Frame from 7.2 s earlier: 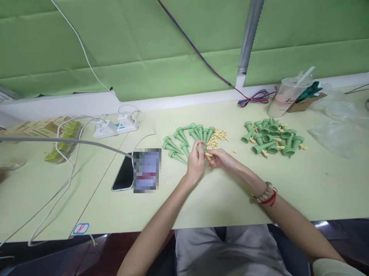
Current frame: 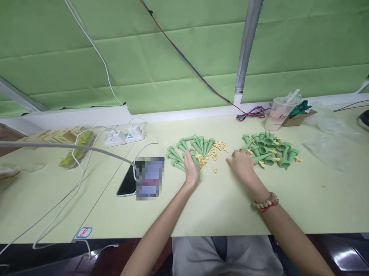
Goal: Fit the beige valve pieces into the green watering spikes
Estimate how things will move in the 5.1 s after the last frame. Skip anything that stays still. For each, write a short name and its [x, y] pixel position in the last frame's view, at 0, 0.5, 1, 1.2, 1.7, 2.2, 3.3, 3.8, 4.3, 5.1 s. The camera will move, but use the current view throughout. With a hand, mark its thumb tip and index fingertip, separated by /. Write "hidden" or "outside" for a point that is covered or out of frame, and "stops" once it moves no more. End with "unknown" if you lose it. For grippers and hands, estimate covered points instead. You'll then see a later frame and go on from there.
beige valve piece: hidden hidden [218, 162] [210, 157] [205, 162] [208, 162] [204, 162] stops
right hand: [228, 159]/[233, 157] [219, 166]/[219, 162] [218, 162]/[218, 162] [212, 158]/[210, 157] [207, 165]/[208, 161] [207, 166]/[209, 159] [205, 162]/[206, 163] [207, 158]/[208, 166] [207, 159]/[210, 169] [206, 161]/[208, 170]

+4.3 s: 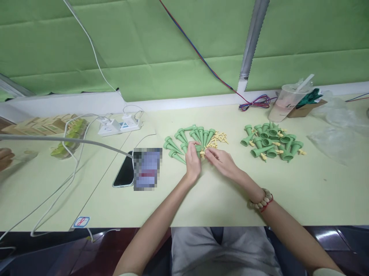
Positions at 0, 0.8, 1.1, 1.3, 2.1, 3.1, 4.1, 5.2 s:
green watering spike: [199, 151] [199, 152] [203, 152] [200, 151] [200, 151] [267, 128] hidden hidden
beige valve piece: [204, 153] [203, 153] [205, 156] [204, 153] [204, 155] [269, 133] hidden hidden
right hand: [206, 151]/[209, 161] [205, 153]/[207, 162] [204, 150]/[212, 165] [205, 153]/[207, 161] [203, 150]/[205, 163] [261, 126]/[272, 123] [215, 142]/[215, 133] [221, 140]/[218, 136]

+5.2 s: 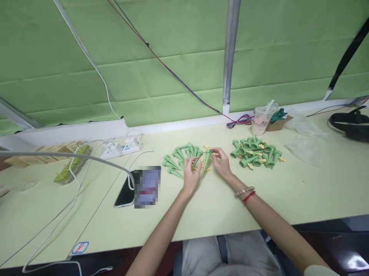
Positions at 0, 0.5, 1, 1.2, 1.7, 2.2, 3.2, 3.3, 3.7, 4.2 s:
green watering spike: [197, 161] [189, 156] [180, 155] [178, 157] [173, 156] [175, 157] [185, 156] [186, 156] [190, 156] [166, 157]
left hand: [200, 162]/[200, 160] [194, 157]/[195, 159] [183, 156]/[187, 162] [180, 156]/[186, 160] [176, 156]/[180, 159] [178, 156]/[181, 161] [189, 159]/[190, 161] [191, 159]/[191, 163] [194, 159]/[194, 163] [167, 155]/[173, 158]
right hand: [213, 154]/[210, 151] [208, 159]/[206, 159] [197, 178]/[193, 170] [197, 178]/[193, 174] [201, 170]/[196, 167] [194, 177]/[191, 178] [202, 168]/[201, 170] [202, 168]/[201, 169] [207, 159]/[203, 157] [191, 186]/[188, 188]

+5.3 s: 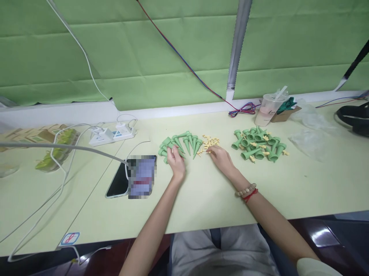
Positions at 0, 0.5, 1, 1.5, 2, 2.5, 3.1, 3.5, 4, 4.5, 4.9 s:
green watering spike: [171, 146] [172, 145] [182, 147] [181, 148] [183, 147] [185, 147] [199, 153] [202, 154] [205, 154] stops
beige valve piece: hidden hidden hidden hidden hidden hidden hidden [217, 138] [215, 150] [212, 153] [213, 154]
left hand: [174, 146]/[178, 150] [175, 146]/[180, 150] [184, 148]/[186, 152] [184, 148]/[186, 152] [186, 148]/[188, 149] [188, 150]/[190, 154] [202, 151]/[203, 154] [208, 153]/[207, 153] [210, 157]/[211, 155] [213, 161]/[214, 159] [210, 162]/[205, 169]
right hand: [211, 153]/[205, 153] [203, 157]/[198, 157] [210, 148]/[206, 149] [216, 142]/[211, 143] [220, 133]/[217, 137] [201, 131]/[199, 134] [209, 143]/[207, 141] [215, 131]/[215, 136] [213, 152]/[213, 149] [212, 153]/[211, 152] [212, 156]/[212, 155]

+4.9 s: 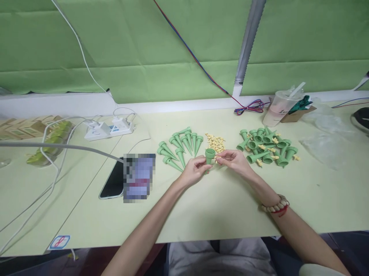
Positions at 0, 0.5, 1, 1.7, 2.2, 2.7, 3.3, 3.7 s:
left hand: [214, 166]/[208, 173] [211, 157]/[210, 163] [212, 160]/[212, 165] [209, 157]/[208, 165] [212, 159]/[215, 162] [212, 158]/[212, 163] [211, 158]/[213, 164] [215, 162]/[216, 157]
right hand: [216, 159]/[216, 158] [214, 157]/[213, 156] [216, 154]/[218, 164] [215, 157]/[212, 154] [216, 156]/[214, 161] [215, 152]/[212, 158] [215, 157]/[215, 163] [219, 149]/[221, 166]

